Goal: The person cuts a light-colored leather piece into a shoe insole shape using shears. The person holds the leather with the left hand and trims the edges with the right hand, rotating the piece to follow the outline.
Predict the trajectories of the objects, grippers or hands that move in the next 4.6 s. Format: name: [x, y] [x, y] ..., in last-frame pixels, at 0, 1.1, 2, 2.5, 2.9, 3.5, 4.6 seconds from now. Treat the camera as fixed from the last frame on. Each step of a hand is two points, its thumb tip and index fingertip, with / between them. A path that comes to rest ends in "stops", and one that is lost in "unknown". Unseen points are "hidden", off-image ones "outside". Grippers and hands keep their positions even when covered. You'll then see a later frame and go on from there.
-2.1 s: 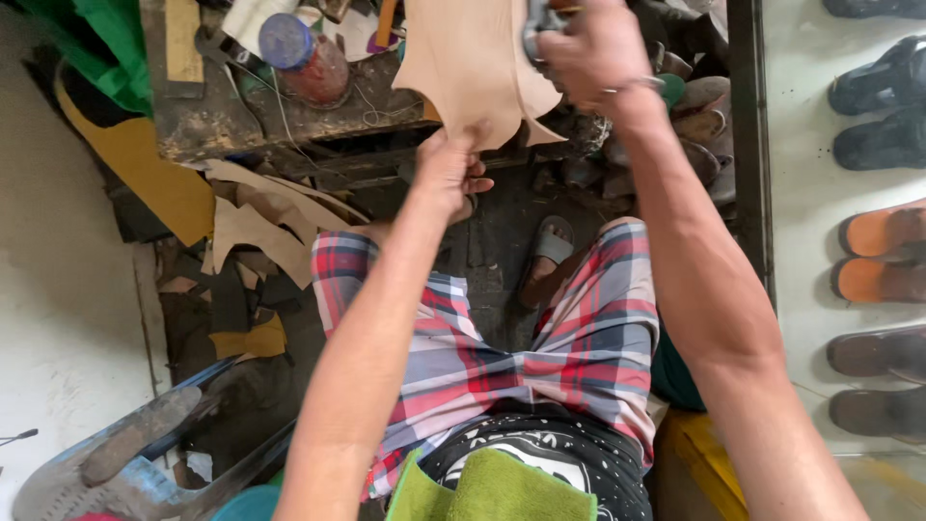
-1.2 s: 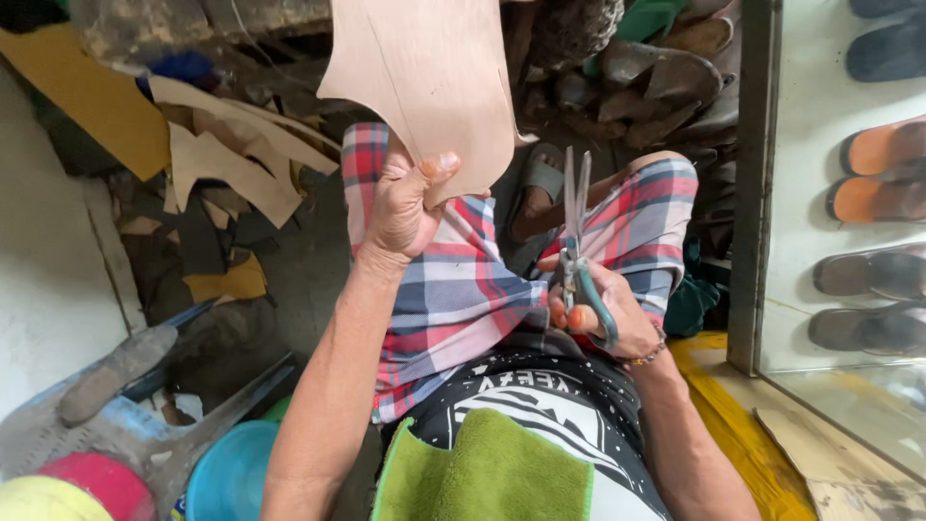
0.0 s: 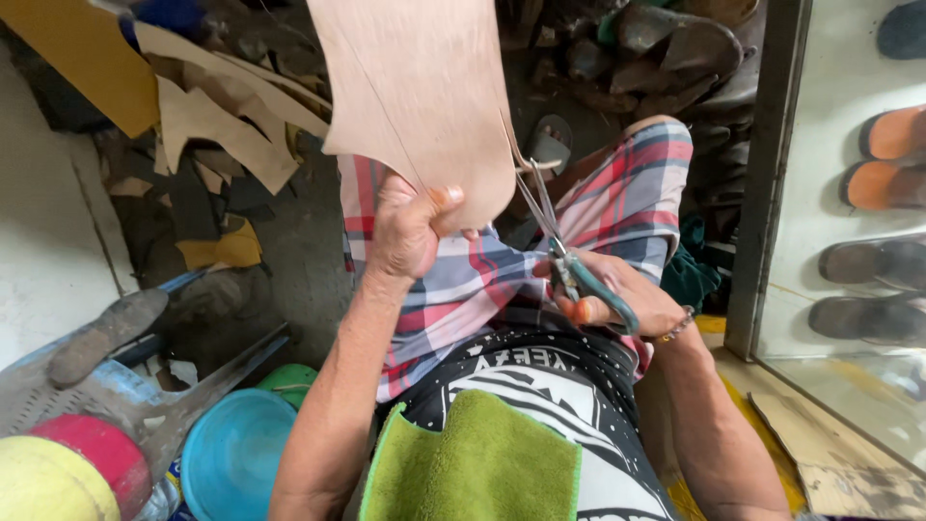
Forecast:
light beige leather piece: [417, 87] [459, 87] [475, 134] [479, 137] [474, 137] [492, 132] [502, 139]
teal-handled metal shears: [560, 253] [571, 208] [571, 227] [568, 231] [567, 238] [570, 242] [568, 233]
left hand: [462, 188]/[459, 159] [451, 139]/[445, 119] [466, 157]/[459, 133] [467, 164]/[463, 149] [468, 165]/[463, 152] [478, 170]/[478, 158] [484, 172]/[489, 165]
right hand: [578, 315]/[549, 290] [552, 269]/[547, 206] [571, 280]/[566, 280] [560, 271]/[559, 273] [552, 290]/[565, 294] [555, 289]/[562, 280] [558, 280]/[555, 272]

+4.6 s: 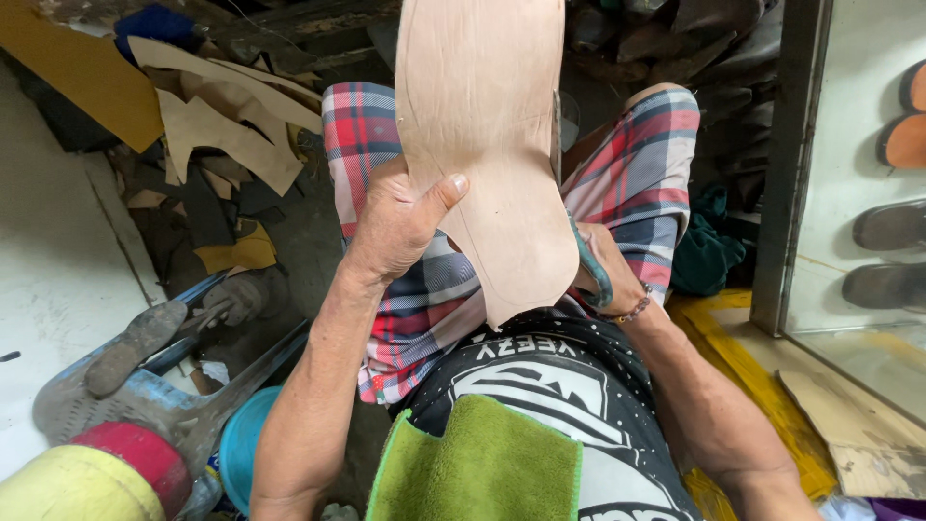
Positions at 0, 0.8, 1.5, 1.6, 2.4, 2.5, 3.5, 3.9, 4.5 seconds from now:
light beige leather piece: [482, 133] [497, 145] [490, 160] [487, 164] [484, 172] [478, 175] [468, 198] [464, 196] [468, 213]
teal-handled metal shears: [569, 220] [574, 212] [569, 185] [570, 193] [562, 197] [560, 202] [547, 218] [546, 213] [541, 200]
left hand: [467, 170]/[471, 162] [478, 186]/[483, 179] [477, 203]/[483, 194] [474, 206]/[480, 194] [482, 213]/[485, 201] [478, 215]/[480, 205] [477, 199]/[461, 174] [474, 207]/[455, 171] [476, 211]/[462, 182]
right hand: [560, 271]/[559, 261] [557, 262]/[557, 255] [551, 252]/[551, 265] [553, 255]/[551, 268] [562, 252]/[555, 265] [564, 255]/[561, 270] [551, 273]/[542, 270] [571, 263]/[562, 262] [564, 248]/[556, 248]

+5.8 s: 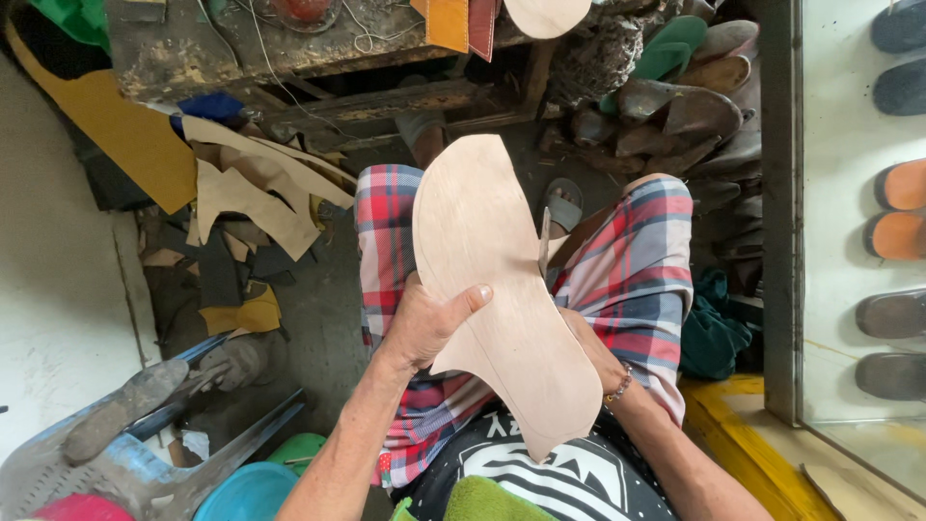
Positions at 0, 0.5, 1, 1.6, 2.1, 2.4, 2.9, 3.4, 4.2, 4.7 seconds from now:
light beige leather piece: [489, 289] [487, 295] [489, 303] [490, 312] [485, 308] [492, 310] [500, 314] [491, 307] [458, 275] [461, 290]
left hand: [497, 285]/[487, 264] [496, 289]/[484, 266] [497, 297]/[485, 276] [498, 303]/[488, 278] [494, 300]/[484, 276] [486, 309]/[480, 265] [492, 311]/[483, 274] [491, 306]/[482, 278] [459, 200]/[435, 210] [458, 218]/[438, 229]
right hand: [575, 321]/[570, 321] [573, 326]/[569, 326] [567, 307]/[564, 307] [561, 298]/[558, 298] [576, 298]/[575, 299] [583, 277]/[582, 278] [566, 254]/[567, 256] [545, 323]/[548, 326] [511, 301]/[519, 309] [508, 308]/[517, 310]

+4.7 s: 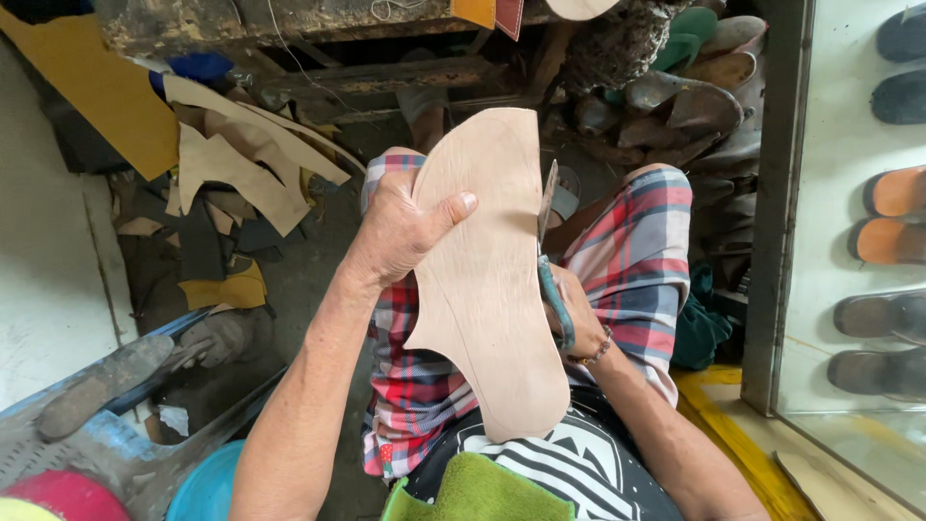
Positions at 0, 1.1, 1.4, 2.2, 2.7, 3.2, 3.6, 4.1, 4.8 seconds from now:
light beige leather piece: [480, 272] [484, 275] [485, 274] [483, 284] [487, 286] [485, 286] [486, 287] [485, 292] [477, 291]
teal-handled metal shears: [543, 255] [546, 245] [549, 250] [548, 234] [553, 234] [552, 233] [553, 225] stops
right hand: [519, 291]/[525, 294] [510, 289]/[523, 288] [524, 294]/[536, 296] [509, 283]/[520, 275] [516, 278]/[515, 269] [518, 283]/[533, 278] [528, 272]/[541, 274] stops

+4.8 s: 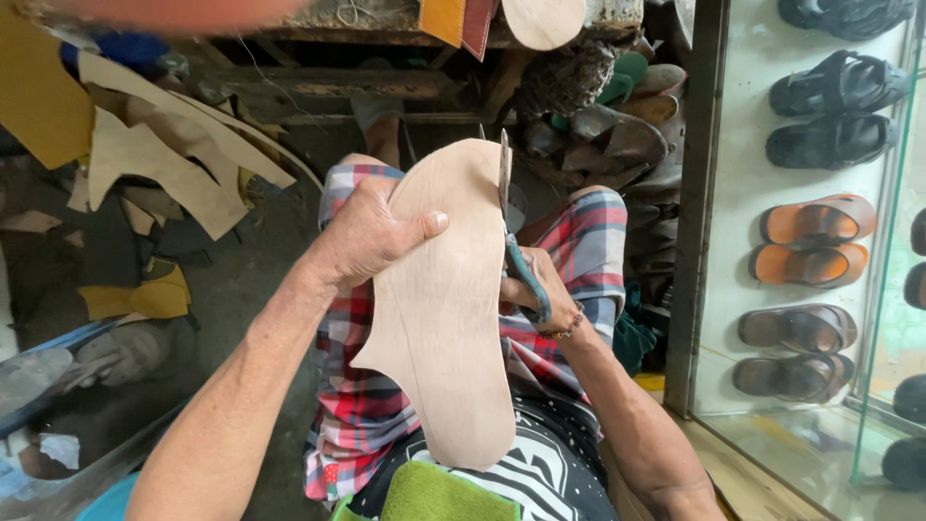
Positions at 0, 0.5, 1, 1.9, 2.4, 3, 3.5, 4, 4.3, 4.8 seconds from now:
light beige leather piece: [441, 301] [436, 301] [427, 306] [415, 322] [412, 328] [409, 330] [407, 331] [406, 331] [402, 335] [412, 347]
teal-handled metal shears: [511, 237] [511, 235] [509, 234] [509, 245] [510, 248] [512, 249] [513, 247] [512, 245] [512, 252] [513, 308]
left hand: [454, 222]/[435, 226] [449, 222]/[427, 228] [450, 226]/[429, 230] [453, 240]/[427, 243] [451, 244]/[422, 247] [450, 250]/[424, 251] [445, 252]/[423, 253] [443, 249]/[419, 252] [448, 254]/[422, 254] [455, 266]/[442, 280]
right hand: [485, 280]/[502, 284] [480, 288]/[497, 286] [468, 283]/[479, 277] [481, 299]/[491, 292] [488, 303]/[500, 298] [488, 305]/[497, 295] [490, 303]/[505, 297] [487, 297]/[499, 292] [492, 306]/[504, 303] [491, 367]/[498, 353]

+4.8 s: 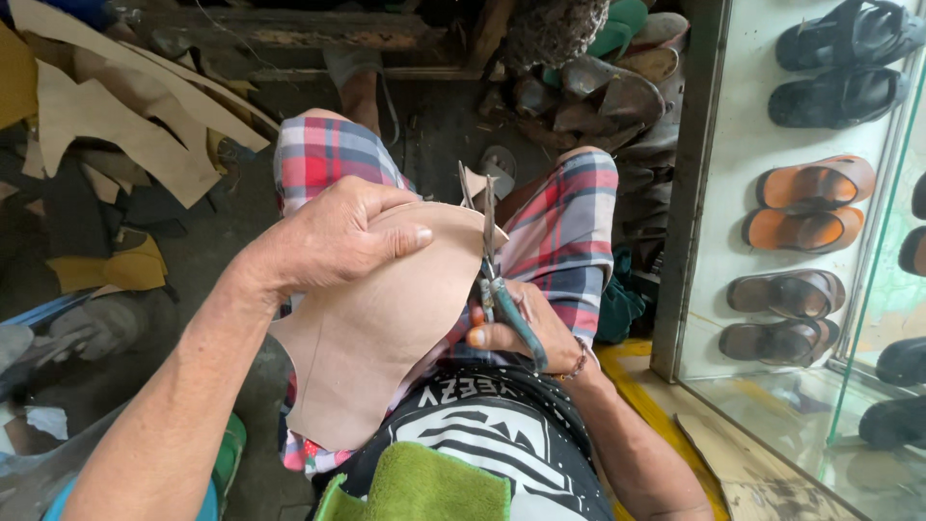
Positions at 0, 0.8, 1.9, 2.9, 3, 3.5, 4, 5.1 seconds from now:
light beige leather piece: [379, 318] [382, 317] [384, 320] [390, 320] [390, 320] [405, 301] [365, 253] [339, 262]
teal-handled metal shears: [491, 275] [500, 268] [507, 258] [513, 254] [512, 253] [534, 245] [518, 262] [483, 274]
left hand: [424, 231]/[411, 246] [432, 236]/[416, 245] [444, 237]/[427, 246] [448, 241]/[428, 249] [447, 239]/[427, 249] [404, 255]/[416, 205] [476, 340]/[475, 333] [462, 264]/[448, 251]
right hand: [466, 338]/[475, 322] [487, 330]/[498, 309] [505, 327]/[518, 309] [513, 323]/[515, 296] [513, 319]/[520, 293] [532, 309]/[555, 299] [490, 316]/[500, 334] [458, 334]/[466, 350]

